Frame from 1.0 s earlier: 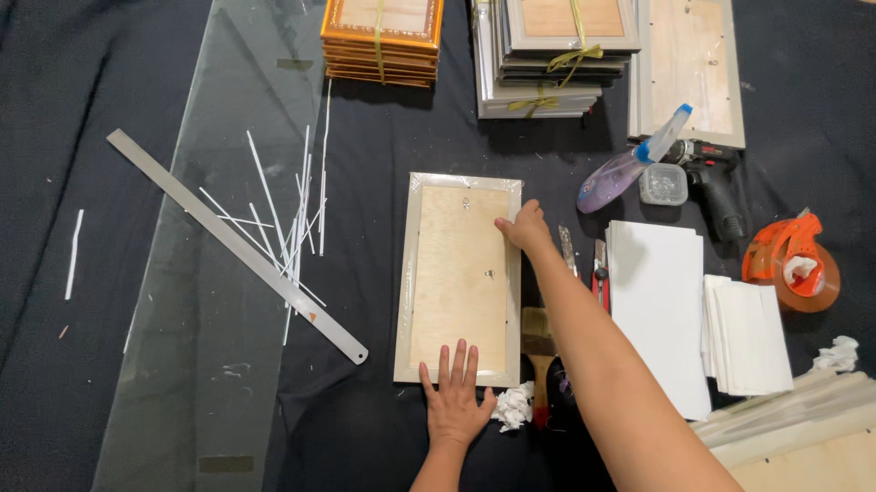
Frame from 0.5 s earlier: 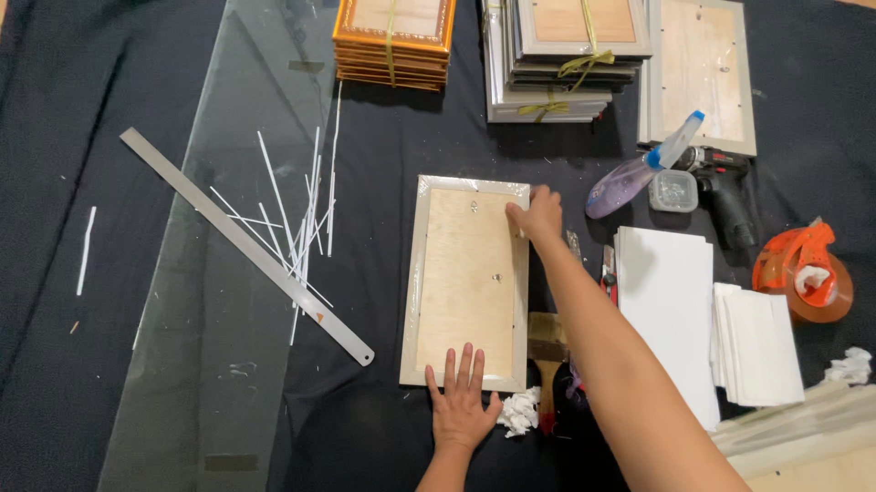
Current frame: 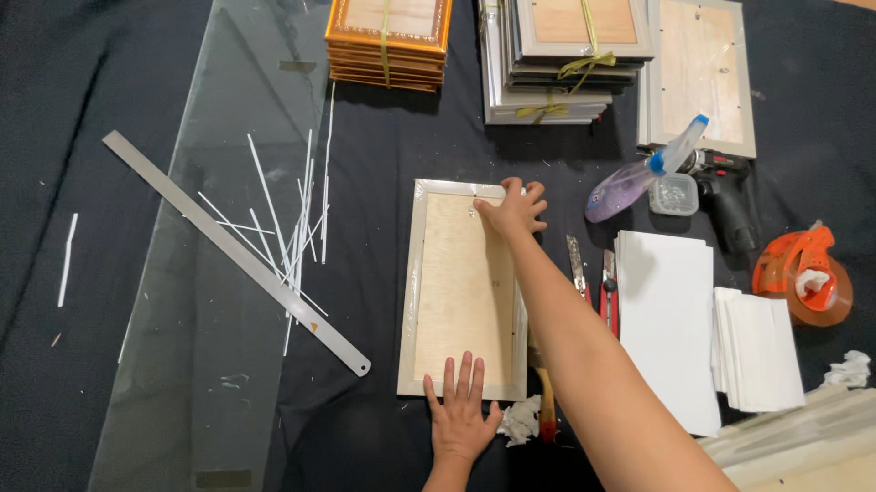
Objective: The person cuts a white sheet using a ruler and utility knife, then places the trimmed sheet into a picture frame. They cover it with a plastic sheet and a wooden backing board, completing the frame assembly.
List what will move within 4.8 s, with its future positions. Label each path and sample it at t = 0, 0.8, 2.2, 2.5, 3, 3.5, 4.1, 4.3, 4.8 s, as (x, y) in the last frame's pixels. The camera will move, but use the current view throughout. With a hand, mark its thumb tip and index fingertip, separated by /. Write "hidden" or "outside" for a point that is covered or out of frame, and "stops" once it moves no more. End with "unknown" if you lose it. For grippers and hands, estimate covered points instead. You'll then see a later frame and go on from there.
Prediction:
red utility knife: hidden (576, 328) (576, 328) (576, 328) (576, 328) (576, 328) (576, 324) (579, 350) (621, 352)
wooden paintbrush with red tip: (543, 383) (543, 383) (543, 383) (543, 383) (543, 383) (543, 383) (543, 383) (578, 371) (627, 354)
left hand: (494, 404)/(479, 359) (497, 406)/(480, 361) (493, 401)/(481, 358) (417, 365)/(407, 352) (422, 371)/(389, 352) (422, 370)/(393, 349) (420, 350)/(391, 336) stops
right hand: (477, 201)/(501, 189) (464, 237)/(466, 223) (493, 368)/(513, 311) (494, 368)/(515, 310) (501, 373)/(526, 361) (503, 373)/(516, 366) (565, 337)/(588, 326) (600, 328)/(628, 312) (668, 353)/(668, 340)

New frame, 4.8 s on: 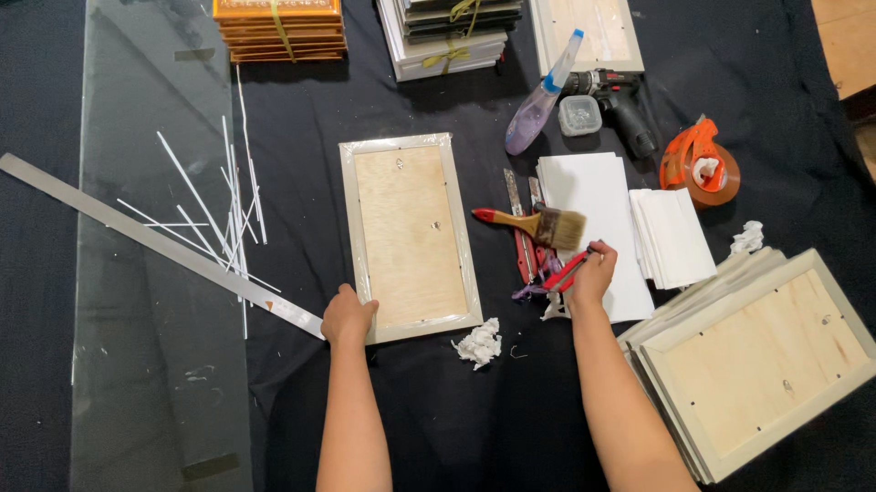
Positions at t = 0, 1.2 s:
red utility knife: (565, 271) (528, 262)
right hand: (600, 257)/(598, 245) (539, 236)/(551, 218)

